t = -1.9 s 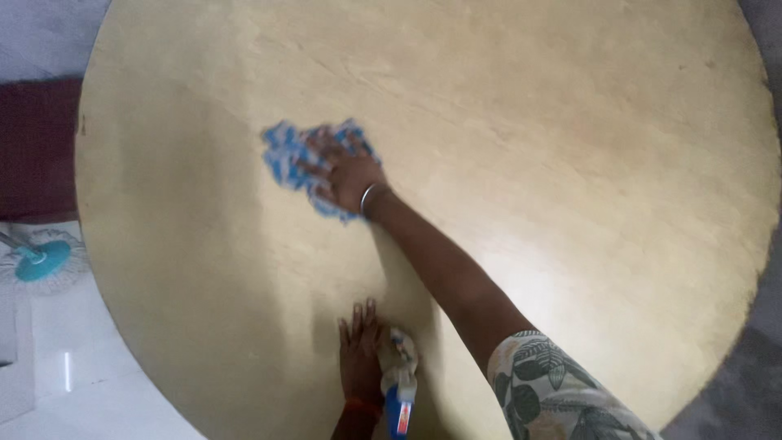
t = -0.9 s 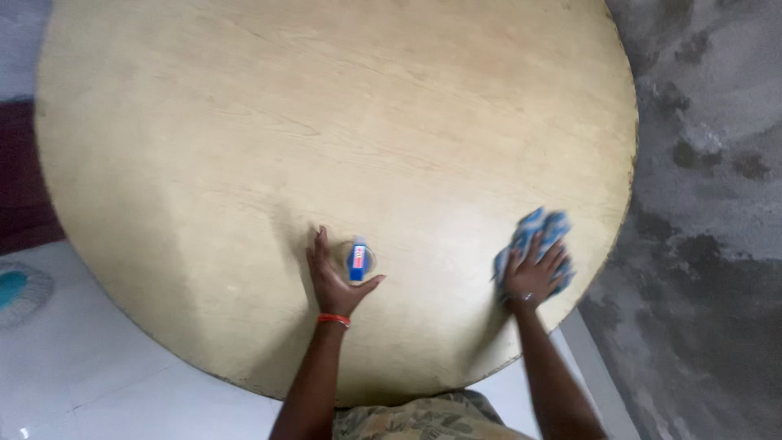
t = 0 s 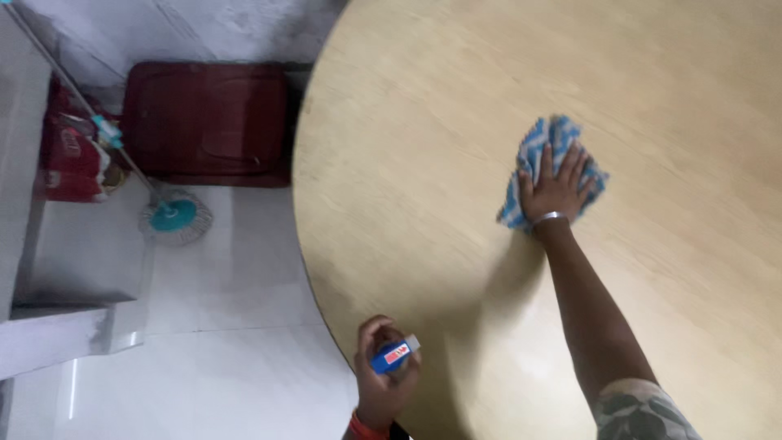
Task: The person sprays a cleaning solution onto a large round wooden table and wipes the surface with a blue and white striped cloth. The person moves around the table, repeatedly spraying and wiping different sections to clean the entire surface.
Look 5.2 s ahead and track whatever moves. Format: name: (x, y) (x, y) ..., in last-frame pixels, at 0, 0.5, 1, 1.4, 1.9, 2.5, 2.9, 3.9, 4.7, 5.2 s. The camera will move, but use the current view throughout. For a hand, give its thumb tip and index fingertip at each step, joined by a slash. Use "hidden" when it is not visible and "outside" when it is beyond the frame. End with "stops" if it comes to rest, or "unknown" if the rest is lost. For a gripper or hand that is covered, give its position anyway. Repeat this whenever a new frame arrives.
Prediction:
blue and white striped cloth: (551, 171) (362, 235) (517, 292) (580, 359) (558, 273) (540, 261) (569, 346) (513, 346) (613, 219) (573, 371)
spray bottle with blue nozzle: (393, 357) (371, 335) (458, 387) (515, 388) (528, 356) (515, 375) (506, 363) (497, 365) (500, 347) (493, 355)
left hand: (413, 353)/(390, 324) (384, 325)/(376, 302) (466, 357)/(459, 336) (522, 359)/(514, 350) (534, 344)/(529, 334) (524, 350)/(511, 339) (513, 347)/(505, 338) (502, 340)/(494, 331) (503, 334)/(499, 325) (497, 329)/(493, 325)
right hand: (521, 171)/(549, 144) (352, 269)/(338, 238) (500, 305)/(507, 272) (546, 373)/(575, 343) (528, 269)/(537, 240) (512, 265)/(520, 232) (523, 346)/(546, 312) (485, 365)/(486, 329) (585, 211)/(600, 190) (548, 383)/(550, 348)

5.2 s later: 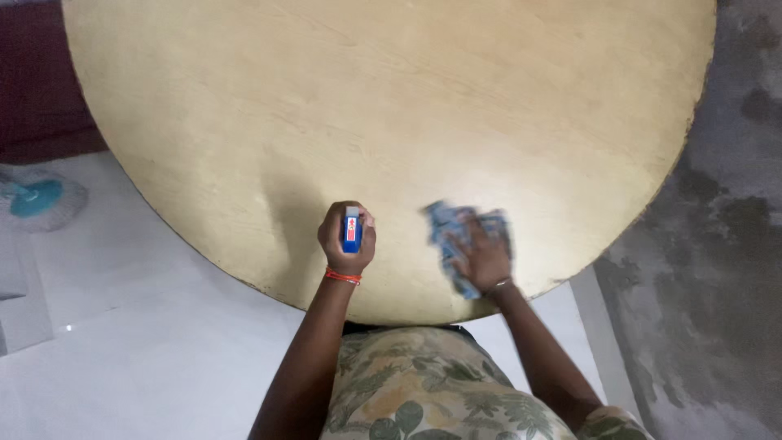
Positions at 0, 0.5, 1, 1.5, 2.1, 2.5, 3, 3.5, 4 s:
blue and white striped cloth: (469, 244) (437, 154) (541, 191) (395, 249) (480, 187) (569, 178) (501, 92) (521, 226) (553, 86)
spray bottle with blue nozzle: (352, 231) (352, 221) (349, 220) (317, 228) (351, 212) (360, 220) (357, 202) (345, 220) (375, 208)
left hand: (367, 213)/(361, 210) (364, 204)/(362, 201) (362, 206)/(360, 203) (346, 214)/(321, 206) (367, 190)/(359, 192) (376, 204)/(367, 202) (372, 191)/(363, 189) (363, 203)/(356, 202) (391, 194)/(385, 191)
right hand: (450, 261)/(448, 231) (407, 162)/(424, 126) (510, 194)/(526, 164) (367, 276)/(364, 244) (450, 194)/(462, 163) (541, 161)/(582, 146) (473, 90)/(500, 58) (492, 227)/(511, 197) (528, 77)/(558, 51)

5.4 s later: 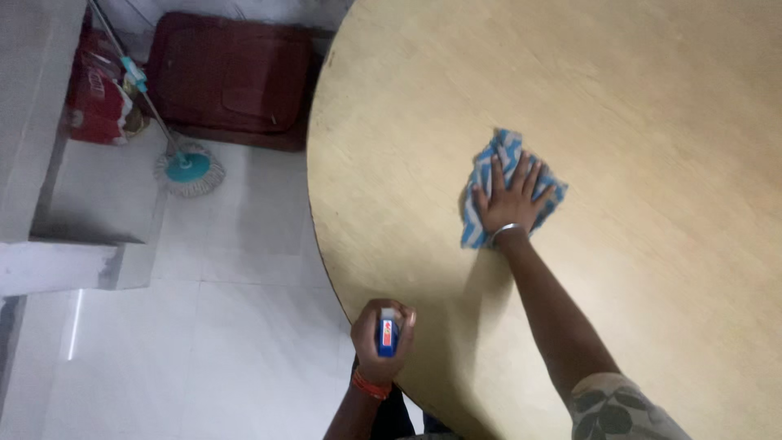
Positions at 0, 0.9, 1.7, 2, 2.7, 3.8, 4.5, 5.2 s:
blue and white striped cloth: (508, 188) (478, 247) (546, 380) (544, 380) (546, 376) (625, 319) (501, 221) (517, 355)
spray bottle with blue nozzle: (387, 332) (425, 344) (508, 339) (502, 330) (481, 330) (447, 333) (446, 334) (436, 344)
left hand: (408, 313)/(400, 308) (446, 331)/(441, 324) (547, 348)/(513, 337) (538, 344)/(503, 339) (517, 335)/(489, 346) (469, 322)/(463, 319) (464, 325)/(457, 316) (456, 333)/(447, 323)
right hand: (474, 187)/(497, 156) (460, 253)/(462, 225) (514, 382)/(520, 347) (515, 382)/(519, 346) (517, 377)/(522, 343) (601, 303)/(624, 282) (472, 218)/(483, 191) (488, 360)/(510, 325)

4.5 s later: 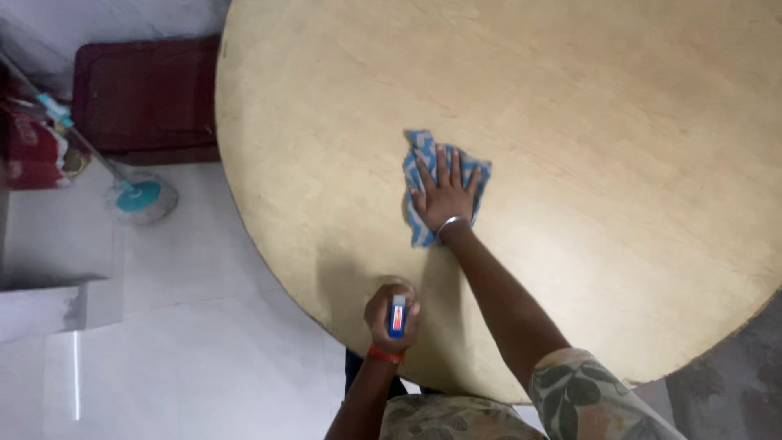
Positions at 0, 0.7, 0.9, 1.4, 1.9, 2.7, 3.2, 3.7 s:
blue and white striped cloth: (444, 186) (485, 312) (452, 248) (426, 216) (517, 330) (470, 161) (521, 316) (531, 167)
spray bottle with blue nozzle: (397, 314) (387, 326) (390, 316) (387, 320) (378, 321) (382, 304) (369, 322) (376, 313)
left hand: (413, 301)/(405, 293) (404, 312)/(396, 303) (410, 305)/(397, 294) (401, 301)/(396, 298) (396, 305)/(392, 300) (395, 289)/(393, 285) (384, 306)/(379, 302) (386, 297)/(380, 294)
right hand: (414, 189)/(421, 159) (458, 323)/(474, 285) (425, 259)/(433, 220) (402, 235)/(402, 197) (484, 328)/(503, 293) (437, 168)/(450, 134) (483, 314)/(505, 279) (500, 162)/(524, 135)

